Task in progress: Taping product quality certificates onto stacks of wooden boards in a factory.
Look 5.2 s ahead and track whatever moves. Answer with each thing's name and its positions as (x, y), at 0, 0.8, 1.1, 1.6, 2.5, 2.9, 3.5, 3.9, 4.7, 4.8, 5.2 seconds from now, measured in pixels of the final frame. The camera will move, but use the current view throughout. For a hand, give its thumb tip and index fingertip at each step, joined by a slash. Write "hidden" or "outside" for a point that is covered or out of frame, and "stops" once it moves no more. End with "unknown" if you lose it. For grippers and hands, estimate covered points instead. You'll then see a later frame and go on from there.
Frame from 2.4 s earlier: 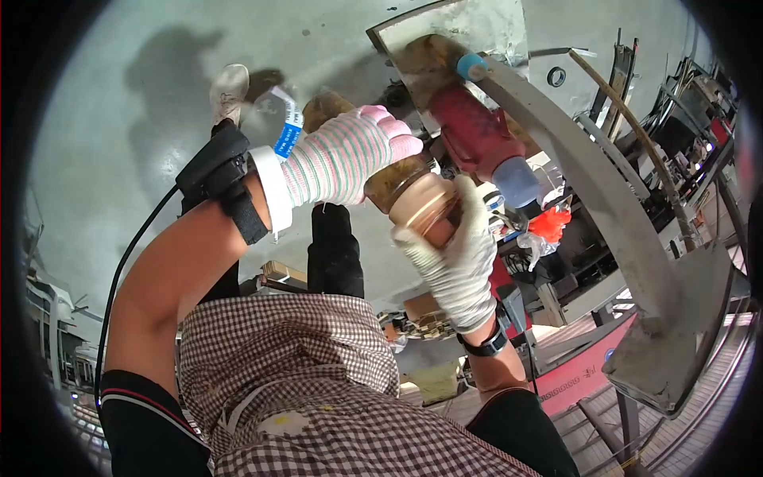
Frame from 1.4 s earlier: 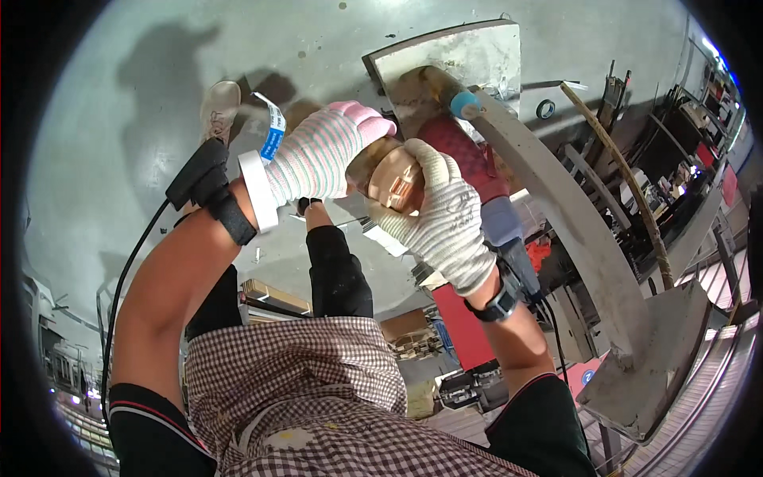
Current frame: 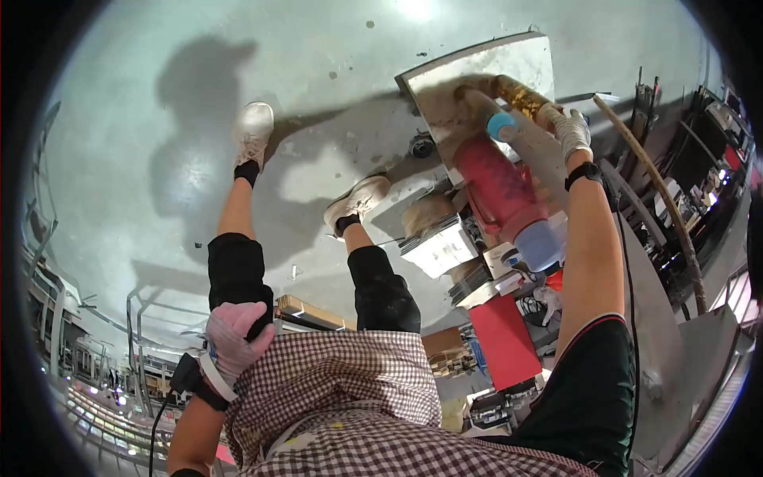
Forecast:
white tape roll: (217, 378) hidden hidden hidden hidden (218, 412) (210, 443) (221, 428) (208, 413) (204, 415) (201, 418)
left hand: (267, 329)/(261, 308) (264, 320)/(252, 310) (275, 346)/(267, 337) (218, 376)/(214, 363) (98, 340)/(102, 333) (182, 390)/(188, 383) (193, 430)/(198, 421) (207, 423)/(212, 418) (200, 408)/(218, 412) (195, 411)/(212, 413) (199, 418)/(204, 415)
right hand: (550, 109)/(568, 113) outside outside unknown

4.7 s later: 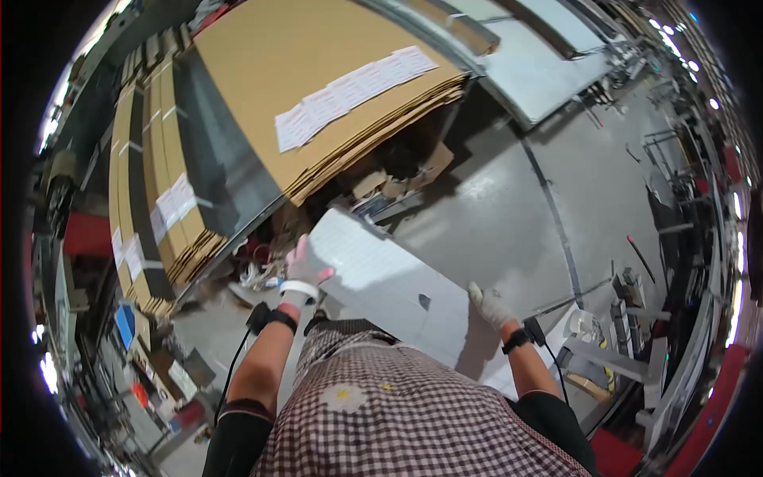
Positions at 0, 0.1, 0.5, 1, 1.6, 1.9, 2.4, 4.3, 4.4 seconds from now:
white tape roll: (299, 290) (311, 286) (327, 276) (291, 251) (331, 229) (331, 231) hidden (327, 218) (328, 221)
white-topped metal bench: (411, 298) (422, 307) (437, 322) (398, 289) (398, 289) (398, 289) (436, 323) (299, 276) (299, 276)
white quality certificate with red print: (292, 129) (292, 129) (292, 129) (292, 129) (292, 129) (292, 129) (286, 148) (284, 173) (283, 175)
bundle of long tan boards: hidden hidden hidden hidden hidden hidden (248, 116) (258, 143) (259, 144)
left hand: (332, 272)/(304, 236) (346, 275)/(320, 234) (352, 246)/(344, 229) (309, 234)/(320, 220) (297, 250)/(298, 217) (326, 244)/(326, 221) (298, 194)/(278, 163) (281, 166)/(277, 164) (281, 168)/(277, 166)
right hand: (470, 293)/(478, 292) (475, 313)/(479, 305) (475, 288)/(476, 279) (291, 268)/(302, 253) (347, 223)/(340, 233) (335, 262)/(338, 239) (450, 288)/(450, 289) (329, 188)/(325, 203) (329, 191)/(328, 204)

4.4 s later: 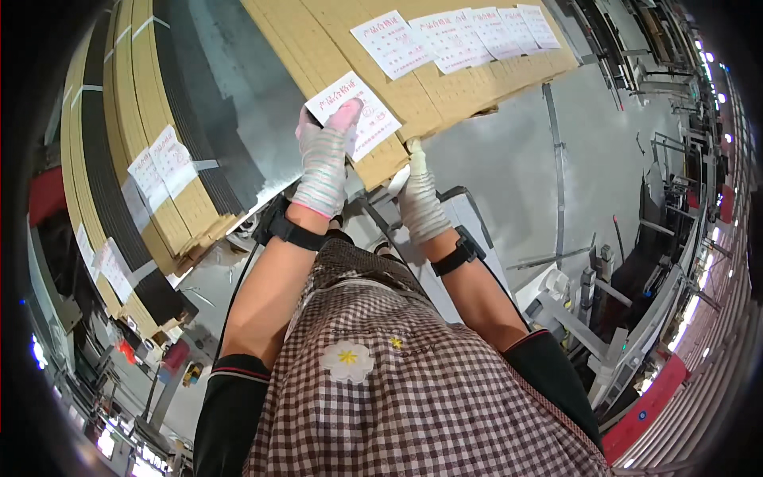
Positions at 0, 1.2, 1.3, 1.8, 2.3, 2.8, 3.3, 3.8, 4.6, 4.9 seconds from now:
white tape roll: (399, 180) (441, 218) (436, 216) (438, 211) (438, 212) (435, 225) (427, 241) (416, 261) (408, 271) (440, 247)
white quality certificate with red print: (353, 114) (395, 193) stops
bundle of long tan boards: (312, 60) (348, 135) stops
left hand: (354, 106)/(336, 95) (441, 270)/(428, 230) (435, 266)/(412, 217) (402, 242)/(399, 226) (401, 246)/(394, 230) (395, 248)/(390, 237) (400, 250)/(396, 214) (419, 279)/(436, 241) (404, 261)/(425, 239) (417, 277)/(408, 245)
right hand: (411, 145)/(395, 153) (426, 266)/(430, 244) (424, 264)/(428, 242) (420, 257)/(419, 241) (425, 256)/(428, 242) (418, 268)/(420, 253) (430, 284)/(421, 268) (426, 272)/(407, 258) (424, 311)/(410, 289) (425, 286)/(427, 268)

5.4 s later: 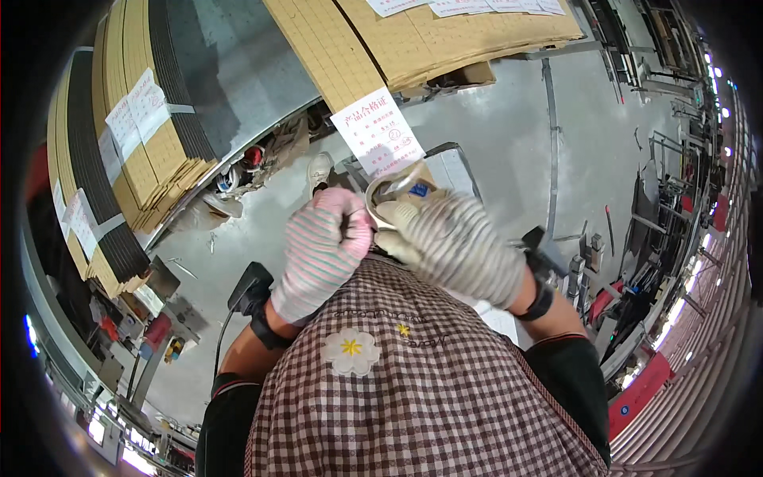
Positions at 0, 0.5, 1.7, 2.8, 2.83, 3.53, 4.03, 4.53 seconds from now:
white tape roll: (399, 197) (435, 128) (462, 138) (438, 134) (433, 127) (422, 143) (412, 156) hidden
white quality certificate with red print: (377, 134) (377, 134) (377, 109) hidden hidden hidden (466, 303) hidden
bundle of long tan boards: (325, 50) (325, 50) (321, 44) (370, 127) (370, 127) (367, 111) (374, 129) (375, 119)
left hand: (353, 213)/(350, 211) (363, 154)/(372, 141) (404, 175)/(400, 132) (326, 177)/(322, 178) (336, 168)/(332, 168) (361, 124)/(379, 120) (395, 145)/(396, 122) (402, 146)/(378, 106)
right hand: (391, 234)/(389, 209) (426, 137)/(448, 106) (436, 137)/(437, 137) (411, 139)/(424, 131) (409, 132)/(424, 124) (378, 173)/(400, 119) (386, 178)/(397, 123) (416, 127)/(416, 126)

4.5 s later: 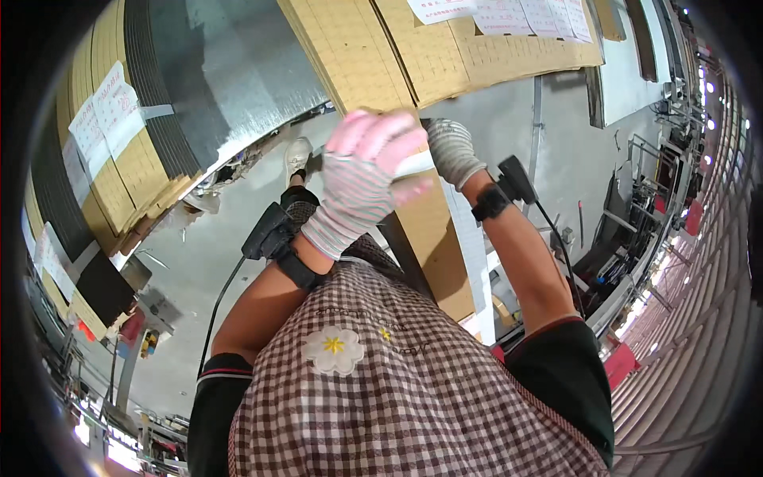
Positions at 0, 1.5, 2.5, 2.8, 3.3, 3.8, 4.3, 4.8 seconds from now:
white tape roll: hidden (444, 129) (406, 175) (439, 141) (496, 285) (522, 382) (386, 346) (378, 347)
bundle of long tan boards: (390, 137) (415, 206) (432, 246) (426, 219) (423, 241) (500, 352) (358, 393) (348, 393)
left hand: (417, 171)/(397, 124) (349, 141)/(332, 122) (406, 163)/(413, 135) (406, 172)/(419, 129) (446, 299)/(464, 281) (489, 355)/(522, 333) (354, 397)/(359, 386) (344, 404)/(341, 400)
right hand: (419, 134)/(418, 132) (424, 145)/(446, 133) (394, 203)/(401, 161) (423, 137)/(428, 129) (508, 296)/(519, 254) (532, 393)/(539, 375) (355, 381)/(365, 353) (350, 376)/(351, 351)

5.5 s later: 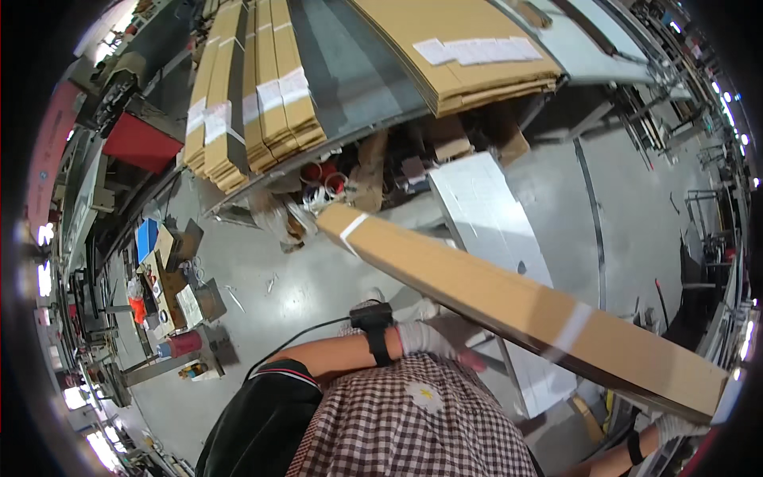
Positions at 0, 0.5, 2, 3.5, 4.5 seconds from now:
white tape roll: hidden hidden (453, 122) (492, 115) (468, 131)
white quality certificate with red print: hidden (309, 129) (296, 81) stops
bundle of long tan boards: (507, 304) (287, 81) (277, 73) stops
white quality certificate with red print: (432, 51) (432, 51) (419, 71) (457, 117) (455, 106)
bundle of long tan boards: hidden hidden (403, 42) (425, 77) (427, 78)
left hand: (481, 372)/(491, 323) (272, 103)/(308, 87) (427, 72)/(410, 73) (427, 151)/(426, 154) (466, 137)/(462, 123)
right hand: (634, 325)/(648, 315) (367, 222)/(368, 198) (471, 94)/(452, 105) (482, 114)/(484, 118) (454, 136)/(474, 105)

